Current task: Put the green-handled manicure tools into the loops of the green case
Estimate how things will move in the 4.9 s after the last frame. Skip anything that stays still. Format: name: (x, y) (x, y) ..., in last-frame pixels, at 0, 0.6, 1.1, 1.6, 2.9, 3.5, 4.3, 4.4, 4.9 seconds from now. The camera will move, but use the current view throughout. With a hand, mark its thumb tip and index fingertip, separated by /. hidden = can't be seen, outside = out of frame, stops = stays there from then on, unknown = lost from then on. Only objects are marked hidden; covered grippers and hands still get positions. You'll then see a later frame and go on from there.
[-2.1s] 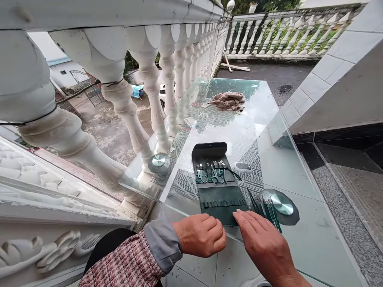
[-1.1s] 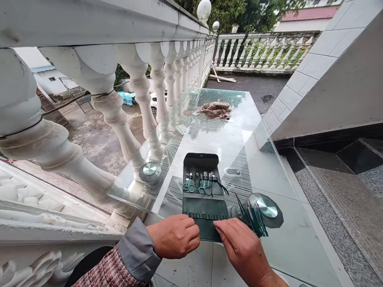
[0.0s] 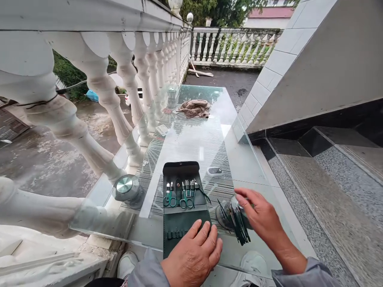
green cuticle nipper: (203, 193) (203, 193) (200, 190) (211, 200) (231, 177) stops
large nail clipper: (193, 188) (193, 188) (193, 188) (193, 188) (193, 188) (190, 186) (185, 181) (190, 177) (193, 176)
left hand: (219, 265)/(222, 241) (229, 273)/(228, 236) (226, 271)/(224, 237) (225, 264)/(223, 241) (224, 262)/(223, 243) (224, 260)/(221, 243) (223, 262)/(219, 245) (223, 261)/(219, 243) (223, 261)/(223, 243)
right hand: (238, 196)/(234, 191) (227, 217)/(221, 204) (207, 195)/(201, 192) (222, 206)/(214, 204) (199, 193)/(196, 182) (188, 187)/(184, 179) (191, 181)/(190, 175) (196, 178)/(195, 172) (207, 177)/(208, 171)

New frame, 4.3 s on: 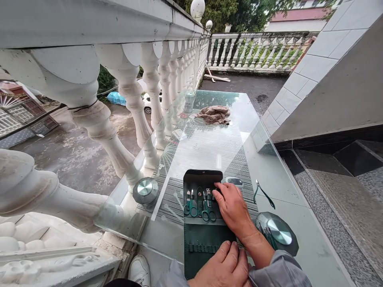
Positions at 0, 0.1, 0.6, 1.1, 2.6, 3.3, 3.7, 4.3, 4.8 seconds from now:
large nail clipper: (215, 192) (222, 188) (237, 190) (257, 192) stops
medium nail clipper: (209, 197) (209, 197) (209, 197) (209, 192) (238, 185) (245, 188) (252, 191) stops
left hand: outside/(248, 268) outside/(248, 266) outside/(253, 267) outside/(253, 268) outside/(253, 268) outside/(253, 268) outside/(253, 274) outside/(255, 271) outside/(252, 273)
right hand: (215, 191)/(214, 184) (222, 188)/(219, 181) (232, 189)/(232, 182) (206, 200)/(203, 193) (230, 195)/(225, 190) (234, 192)/(234, 184) (209, 221)/(213, 224) (214, 214)/(212, 220) (217, 219)/(213, 225)

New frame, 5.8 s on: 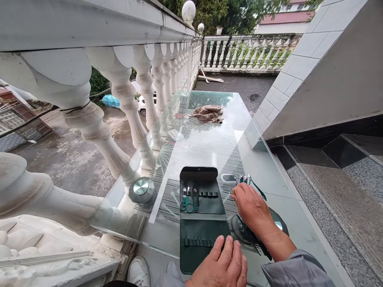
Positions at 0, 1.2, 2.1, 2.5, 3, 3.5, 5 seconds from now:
green manicure scissors: (233, 195) (236, 188) stops
small nail clipper: hidden hidden hidden (193, 189) (191, 190) (227, 185) (224, 185)
left hand: (244, 281)/(247, 257) (247, 286)/(246, 267) (244, 279)/(250, 263) (242, 282)/(245, 262) (241, 276)/(251, 260) (244, 279)/(244, 257) unknown
right hand: (233, 194)/(234, 199) (199, 213)/(197, 216) (202, 205)/(202, 207) (205, 185)/(201, 185) (189, 185)/(189, 183) (226, 174)/(226, 174) (190, 213)/(186, 219)

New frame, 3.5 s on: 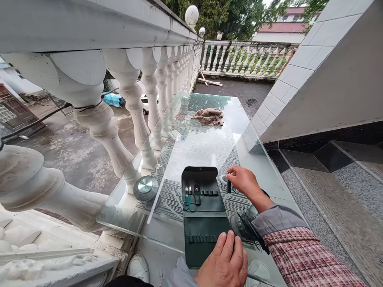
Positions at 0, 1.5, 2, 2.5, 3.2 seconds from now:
green round-tip scissors: (190, 203) (190, 200) (189, 201) (203, 210) hidden
right hand: (228, 174)/(228, 174) (195, 211)/(191, 216) (193, 208)/(190, 216) (213, 220)/(207, 223) (232, 193)/(229, 195)

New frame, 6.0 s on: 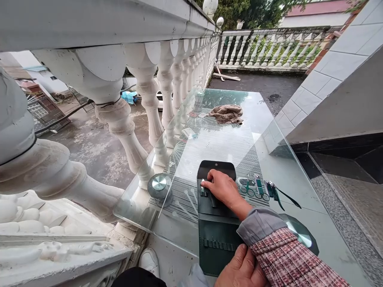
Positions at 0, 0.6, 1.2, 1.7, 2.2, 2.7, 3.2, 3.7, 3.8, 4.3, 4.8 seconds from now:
slanted nail clipper: (203, 187) (201, 187) (202, 184) (200, 178) (234, 158) (245, 180) (241, 188) (243, 180) stops
left hand: (269, 282)/(270, 260) (255, 277)/(269, 265) (259, 281)/(270, 263) (252, 271)/(259, 256) (267, 286)/(272, 267) outside/(270, 265) outside/(265, 263) outside/(266, 266) outside/(275, 280) outside outside
right hand: (204, 182)/(210, 181) (202, 181)/(203, 181) (203, 181)/(203, 179) (205, 179)/(201, 176) (235, 155)/(232, 150) (244, 178)/(242, 176) (244, 190)/(238, 187) (333, 223)/(337, 209) outside outside/(372, 254) (315, 240)/(310, 241)

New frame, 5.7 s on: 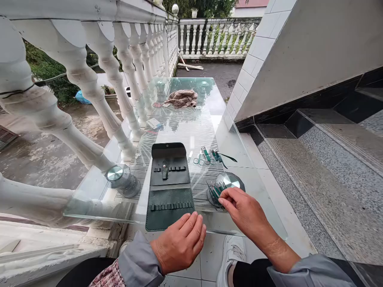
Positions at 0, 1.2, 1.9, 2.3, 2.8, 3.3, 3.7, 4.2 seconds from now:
thin green manicure pick: (219, 196) (193, 212) (189, 205) (195, 189) (161, 194) (152, 197) (151, 209) (150, 209)
left hand: (200, 243)/(207, 230) (179, 220)/(184, 205) (176, 216)/(182, 209) (185, 233)/(191, 220) (186, 244)/(188, 229) (186, 248)/(187, 232) (187, 246)/(184, 244) (187, 247)/(186, 238)
right hand: (222, 198)/(223, 204) (199, 213)/(194, 217) (192, 204)/(191, 194) (199, 179)/(202, 173) (159, 179)/(167, 177) (148, 186)/(153, 183) (146, 192)/(149, 197) (149, 188)/(153, 197)

